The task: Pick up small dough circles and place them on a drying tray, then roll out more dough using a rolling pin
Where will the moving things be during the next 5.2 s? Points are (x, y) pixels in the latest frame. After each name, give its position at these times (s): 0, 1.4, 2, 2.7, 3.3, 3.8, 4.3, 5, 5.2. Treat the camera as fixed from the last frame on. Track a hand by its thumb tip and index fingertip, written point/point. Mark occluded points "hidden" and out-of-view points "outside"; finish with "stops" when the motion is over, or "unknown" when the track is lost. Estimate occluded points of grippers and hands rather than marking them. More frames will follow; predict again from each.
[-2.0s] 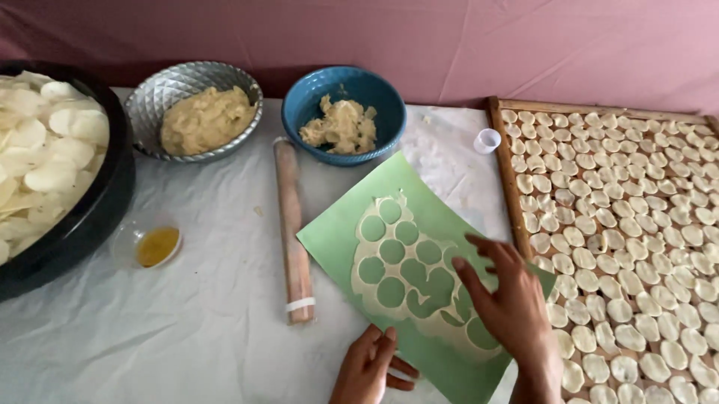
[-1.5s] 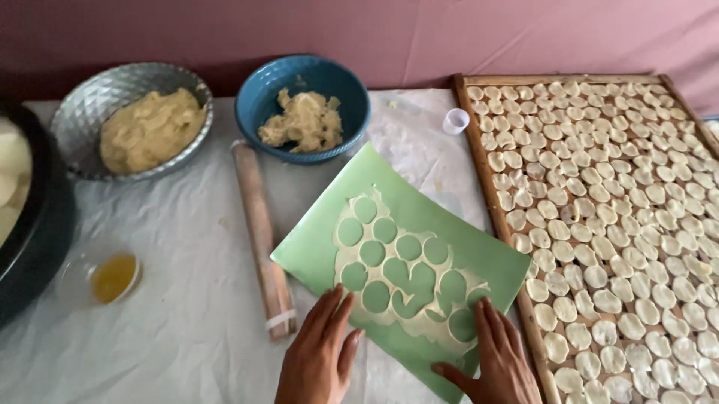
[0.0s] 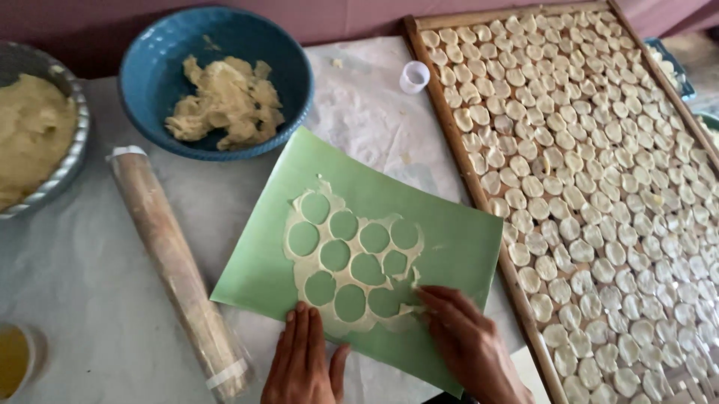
green plastic sheet: (362, 261) (402, 282) (398, 284) (381, 264) (370, 265) (373, 262) stops
leftover dough scraps: (351, 258) (367, 275) (357, 276) (346, 264) (337, 262) (320, 272) (323, 269) (321, 268) (316, 268)
left hand: (349, 345)/(314, 315) (278, 321)/(244, 288) (278, 334)/(261, 331) (288, 351)/(260, 344) (305, 362)/(299, 353) (304, 360)/(297, 348) (303, 360)/(303, 356) stops
right hand: (429, 318)/(421, 297) (450, 369)/(450, 331) (375, 351)/(385, 311) (357, 346)/(344, 309) (395, 253)/(407, 218) (355, 298)/(337, 266) (372, 336)/(381, 271) (367, 323)/(356, 307) (352, 333)/(336, 307)

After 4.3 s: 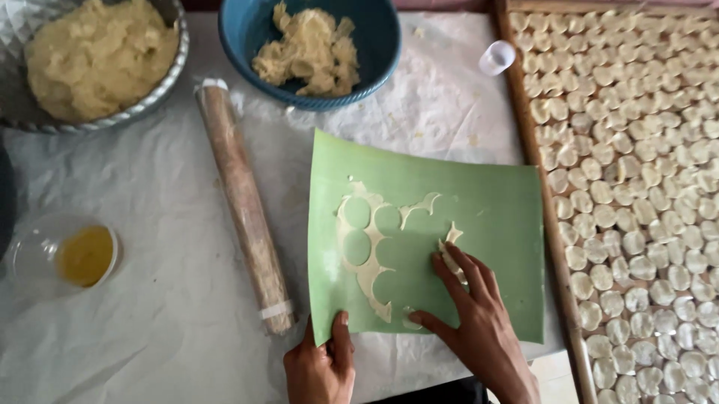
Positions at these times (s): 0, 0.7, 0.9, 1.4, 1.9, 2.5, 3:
leftover dough scraps: (376, 241) (375, 239) (372, 237) (374, 229) (374, 229) (362, 224) (353, 230)
right hand: (412, 315)/(435, 255) (411, 302)/(404, 284) (395, 308)/(384, 279) (408, 248)/(406, 226) (415, 236)/(401, 206) (367, 214)/(350, 183) (352, 289)/(330, 255)

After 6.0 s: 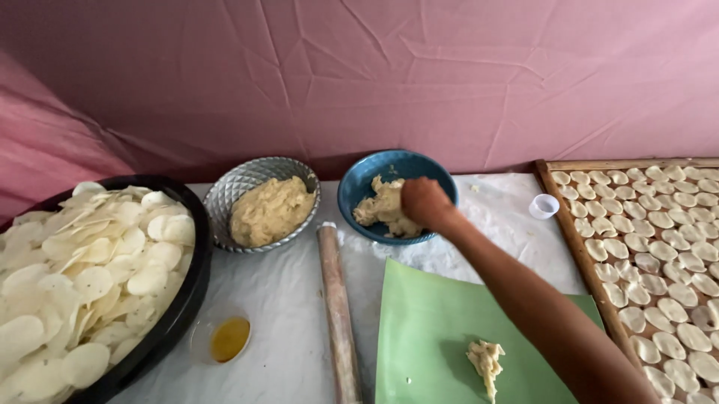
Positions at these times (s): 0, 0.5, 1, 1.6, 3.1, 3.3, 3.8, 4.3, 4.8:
leftover dough scraps: (485, 361) (485, 361) (485, 361) (478, 377) (470, 389) (469, 389) (478, 389) (471, 389) (476, 394)
small pinch of dough: hidden (411, 212) (434, 233) (489, 358) hidden hidden hidden hidden hidden
right hand: (407, 205)/(416, 205) (409, 221)/(413, 212) (433, 236)/(423, 233) outside/(483, 345) outside/(481, 389) outside/(483, 387) outside/(507, 391) outside/(484, 387) outside/(500, 390)

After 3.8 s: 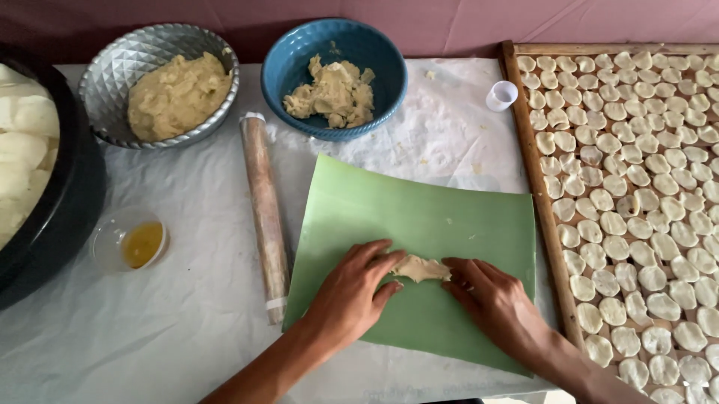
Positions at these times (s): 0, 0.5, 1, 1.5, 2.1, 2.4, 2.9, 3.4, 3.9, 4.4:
leftover dough scraps: (420, 268) (414, 268) (417, 272) (413, 270) (411, 271) (412, 274) (413, 273) (408, 270) (414, 271) (391, 269)
left hand: (394, 284)/(400, 252) (403, 276)/(415, 261) (396, 294)/(408, 248) (400, 276)/(414, 263) (382, 276)/(391, 262) (373, 280)/(378, 247) (346, 272)/(359, 266) (356, 276)/(362, 264) (365, 279)/(355, 260) (361, 278)/(350, 272)
right hand: (451, 289)/(446, 269) (431, 285)/(426, 266) (445, 299)/(440, 268) (434, 288)/(425, 270) (459, 304)/(443, 272) (467, 312)/(453, 268) (478, 306)/(463, 277) (424, 293)/(424, 260) (384, 283)/(368, 260) (381, 282)/(375, 267)

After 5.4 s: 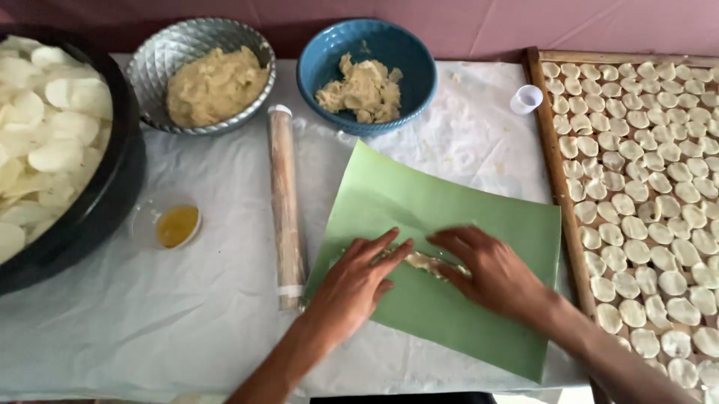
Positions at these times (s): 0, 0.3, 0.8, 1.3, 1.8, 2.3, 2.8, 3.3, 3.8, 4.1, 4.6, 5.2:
leftover dough scraps: (422, 261) (427, 269) (436, 267) (436, 270) (435, 270) (448, 275) (445, 278) (460, 284) (468, 285) (471, 286) (452, 277) (437, 271)
left hand: (381, 280)/(407, 247) (382, 264)/(403, 254) (419, 266)/(421, 254) (401, 266)/(413, 244) (426, 273)/(434, 267) (434, 273)/(436, 272) (442, 285)/(442, 275) (460, 295)/(460, 273) (462, 291)/(468, 271) (467, 284)/(462, 287) (411, 282)/(421, 264) (384, 279)/(389, 246)
right hand: (439, 265)/(433, 236) (472, 298)/(459, 274) (465, 288)/(461, 275) (476, 300)/(471, 273) (454, 289)/(444, 269) (480, 313)/(466, 284) (466, 307)/(456, 281) (482, 313)/(484, 284) (491, 314)/(488, 286) (494, 306)/(491, 297) (522, 325)/(502, 291) (502, 304)/(497, 288)

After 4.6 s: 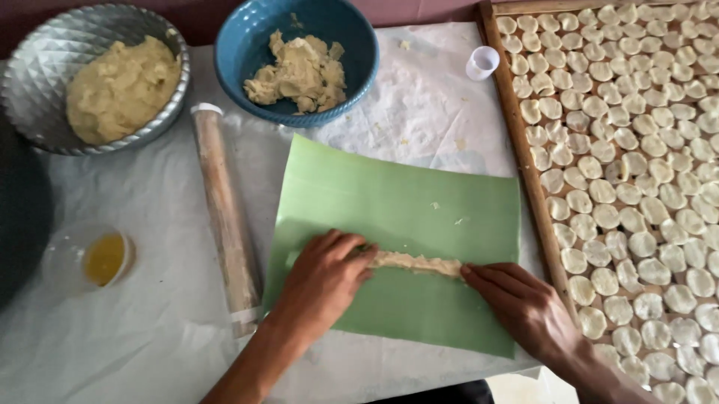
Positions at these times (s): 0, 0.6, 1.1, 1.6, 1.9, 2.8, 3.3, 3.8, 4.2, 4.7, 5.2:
leftover dough scraps: (413, 263) (397, 259) (389, 260) (393, 258) (392, 257) (394, 256) (403, 257) (411, 259) (420, 261) (399, 260) (379, 256)
left hand: (371, 274)/(380, 253) (342, 275)/(344, 238) (325, 271)/(339, 242) (352, 267)/(342, 252) (340, 261)/(334, 257) (378, 263)/(389, 251) (393, 272)/(400, 233) (398, 274)/(403, 245) (407, 263)/(410, 264) (430, 264)/(430, 266) (448, 273)/(450, 265)
right hand: (488, 303)/(466, 271) (467, 285)/(461, 268) (447, 284)/(440, 261) (446, 283)/(439, 258) (457, 278)/(447, 265) (419, 288)/(404, 262) (426, 283)/(419, 249) (440, 289)/(430, 251) (458, 286)/(445, 263) (454, 277)/(446, 263) (478, 286)/(468, 270)

